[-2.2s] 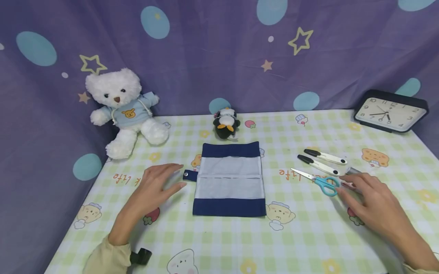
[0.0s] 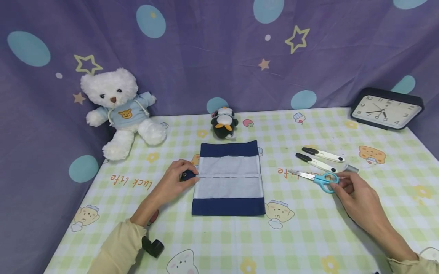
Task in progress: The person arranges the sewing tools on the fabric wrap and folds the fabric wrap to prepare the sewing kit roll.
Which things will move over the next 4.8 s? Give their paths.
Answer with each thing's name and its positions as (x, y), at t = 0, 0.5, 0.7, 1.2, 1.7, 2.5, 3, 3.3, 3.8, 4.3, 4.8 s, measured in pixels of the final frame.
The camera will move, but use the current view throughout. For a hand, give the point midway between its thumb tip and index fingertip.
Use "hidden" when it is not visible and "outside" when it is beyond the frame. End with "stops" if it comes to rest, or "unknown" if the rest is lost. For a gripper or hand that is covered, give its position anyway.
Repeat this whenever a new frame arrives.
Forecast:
small scissors with turquoise handles: (316, 179) (315, 178) (315, 178) (315, 174) (314, 171) (293, 160) (276, 156) (269, 155) (260, 156) (253, 156) (248, 156)
right hand: (329, 178) (330, 178) (330, 176) (331, 171) (330, 165) (307, 153) (288, 147) (279, 145) (266, 144) (257, 141) (249, 141)

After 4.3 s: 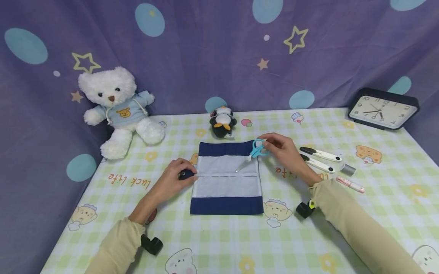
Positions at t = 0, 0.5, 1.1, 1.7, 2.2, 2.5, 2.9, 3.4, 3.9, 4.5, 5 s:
small scissors with turquoise handles: (252, 155) (247, 156) (241, 161) (239, 164) (237, 169) (236, 171) stops
right hand: (256, 140) (247, 140) (239, 143) (234, 146) (230, 150) (227, 153) (227, 154) (226, 156) (226, 157) (228, 157) (244, 153)

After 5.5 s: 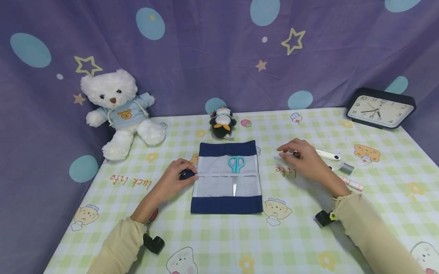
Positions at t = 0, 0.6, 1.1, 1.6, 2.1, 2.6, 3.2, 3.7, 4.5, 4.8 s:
white thread snips with black cap: (313, 162) (313, 162) (313, 162) (313, 162) (313, 162) (312, 160) (312, 157) (310, 155) (303, 153) (297, 152)
right hand: (274, 153) (310, 157) (323, 163) (321, 169) (323, 168) (322, 164) (324, 158) (321, 153) (316, 147) (308, 144)

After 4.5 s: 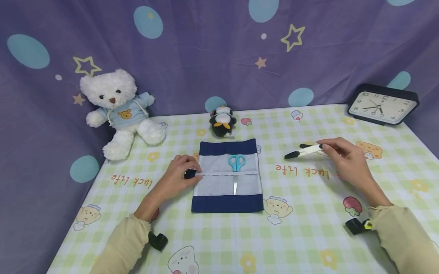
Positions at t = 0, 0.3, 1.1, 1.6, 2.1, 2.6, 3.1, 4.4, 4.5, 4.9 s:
white thread snips with black cap: (304, 151) (298, 151) (270, 148) (251, 150) (239, 154) (236, 155) (234, 153) (229, 156) stops
left hand: (197, 176) (203, 174) (215, 174) stops
right hand: (317, 145) (309, 142) (279, 139) (258, 140) (244, 143) (240, 142) (239, 140) (226, 139) stops

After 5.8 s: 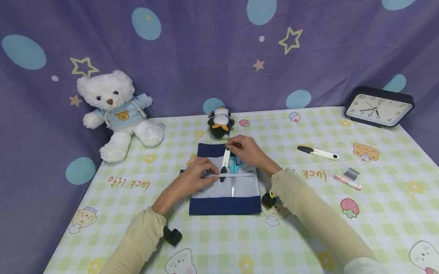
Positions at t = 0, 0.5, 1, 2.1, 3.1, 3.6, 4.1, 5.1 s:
white thread snips with black cap: (225, 164) (224, 167) (224, 170) (223, 177) stops
right hand: (222, 147) (220, 150) (217, 152) (216, 160) (215, 162) (219, 155) (237, 149) (315, 147)

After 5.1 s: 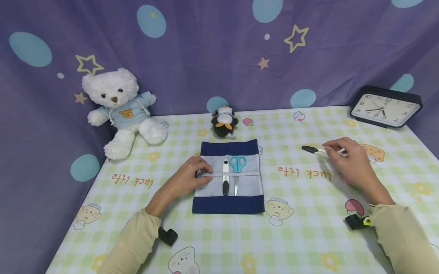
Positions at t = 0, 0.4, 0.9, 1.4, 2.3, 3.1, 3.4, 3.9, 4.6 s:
white thread snips with black cap: (322, 151) (322, 151) (322, 151) (323, 152) (324, 150) (321, 144) (315, 144) (298, 145) (273, 145)
right hand: (320, 147) (335, 152) (333, 157) (333, 158) (336, 150) (334, 139) (328, 137) (308, 136) (283, 134)

